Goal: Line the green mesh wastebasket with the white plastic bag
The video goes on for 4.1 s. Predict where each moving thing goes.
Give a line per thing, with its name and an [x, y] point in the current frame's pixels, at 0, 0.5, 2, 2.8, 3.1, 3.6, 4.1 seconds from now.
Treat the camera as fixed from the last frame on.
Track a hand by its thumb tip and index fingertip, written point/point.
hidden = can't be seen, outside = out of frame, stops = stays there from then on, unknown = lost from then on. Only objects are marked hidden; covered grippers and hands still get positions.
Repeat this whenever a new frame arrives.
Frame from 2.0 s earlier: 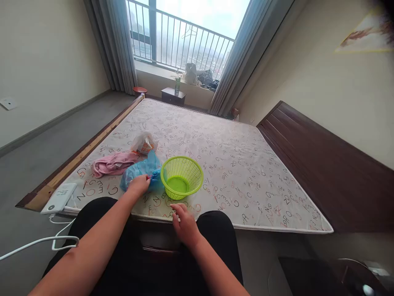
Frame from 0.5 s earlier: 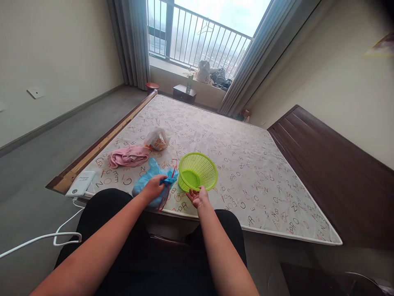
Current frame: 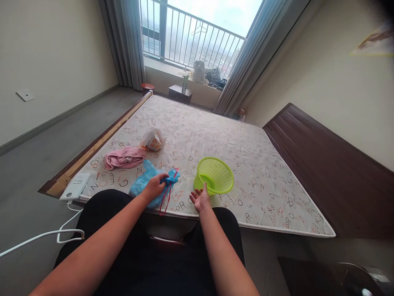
blue plastic bag with red drawstring: [151, 181] [151, 184] [155, 188] [150, 189] [153, 188] [154, 188] [155, 191]
left hand: [164, 182]/[169, 178] [174, 188]/[175, 186] [177, 205]/[178, 206] [178, 196]/[179, 193] [175, 192]/[173, 195] [162, 171]/[162, 178] [147, 164]/[155, 178]
right hand: [201, 184]/[199, 188] [173, 189]/[172, 188] [187, 192]/[187, 187] [179, 190]/[178, 189] [178, 193]/[180, 196] [187, 184]/[190, 187] [185, 192]/[186, 188]

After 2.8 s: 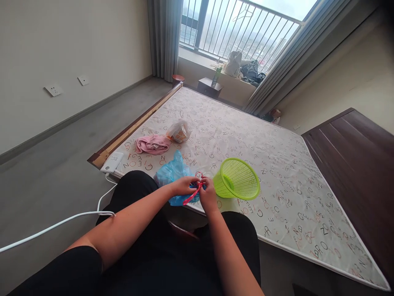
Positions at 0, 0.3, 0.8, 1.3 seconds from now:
left hand: [199, 190]/[201, 187] [197, 186]/[194, 187] [188, 162]/[186, 169] [176, 153]/[181, 168]
right hand: [201, 184]/[200, 184] [199, 187]/[200, 190] [210, 181]/[212, 184] [206, 187]/[208, 184]

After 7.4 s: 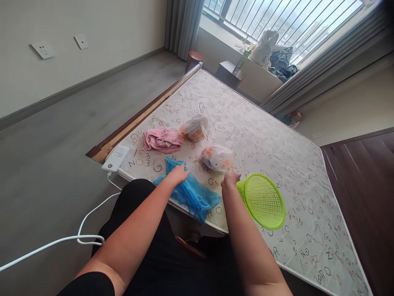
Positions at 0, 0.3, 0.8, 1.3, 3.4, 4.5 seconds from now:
blue plastic bag with red drawstring: [190, 192] [190, 190] [178, 193] stops
white plastic bag with orange print: [195, 128] [194, 128] [192, 132] [212, 161] [205, 227] [232, 210]
left hand: [188, 171]/[185, 168] [188, 171]/[186, 167] [187, 155]/[187, 153] [201, 164]/[192, 156] unknown
right hand: [227, 163]/[232, 160] [201, 140]/[200, 135] [200, 133]/[200, 126] [241, 192]/[240, 187] [221, 214]/[223, 206] [268, 213]/[265, 211]

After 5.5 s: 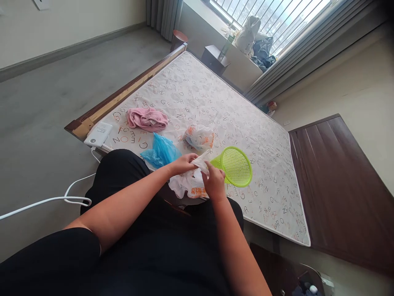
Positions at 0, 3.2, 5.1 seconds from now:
white plastic bag with orange print: [191, 181] [201, 153] [158, 120]
crumpled black plastic bag: hidden [230, 195] [202, 134]
left hand: [202, 166]/[202, 162] [175, 129]/[172, 131] [172, 136]/[170, 138]
right hand: [204, 173]/[204, 165] [222, 190]/[221, 184] [172, 141]/[166, 140]

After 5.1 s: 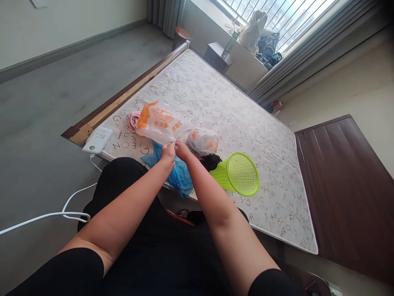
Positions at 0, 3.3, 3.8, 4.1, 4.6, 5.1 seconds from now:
green mesh wastebasket: [238, 174] [235, 171] [252, 175] stops
white plastic bag with orange print: [160, 125] [237, 168] [226, 186] [223, 180] [223, 176] [229, 174]
left hand: [174, 142]/[173, 144] [224, 164]/[226, 145] [222, 185]/[219, 175] [220, 174]/[220, 168] [213, 168]/[216, 160] [240, 172]/[242, 160]
right hand: [174, 147]/[168, 145] [241, 178]/[238, 172] [232, 182]/[232, 180] [228, 177]/[228, 167] [238, 169]/[233, 171] [253, 179]/[253, 180]

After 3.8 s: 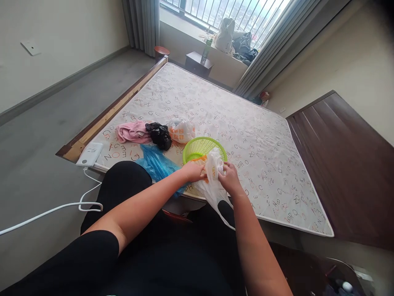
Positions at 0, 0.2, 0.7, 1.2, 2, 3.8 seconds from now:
white plastic bag with orange print: [212, 177] [209, 172] [207, 168] [213, 165] [207, 161] [203, 166]
left hand: [208, 176]/[206, 168] [204, 167]/[205, 161] [196, 161]/[199, 154] [210, 157]/[212, 147] [193, 168]/[195, 166] [189, 163]/[192, 153]
right hand: [217, 172]/[217, 170] [213, 168]/[213, 159] [220, 158]/[217, 162] [235, 165]/[235, 166] [216, 162]/[219, 157] [222, 173]/[230, 165]

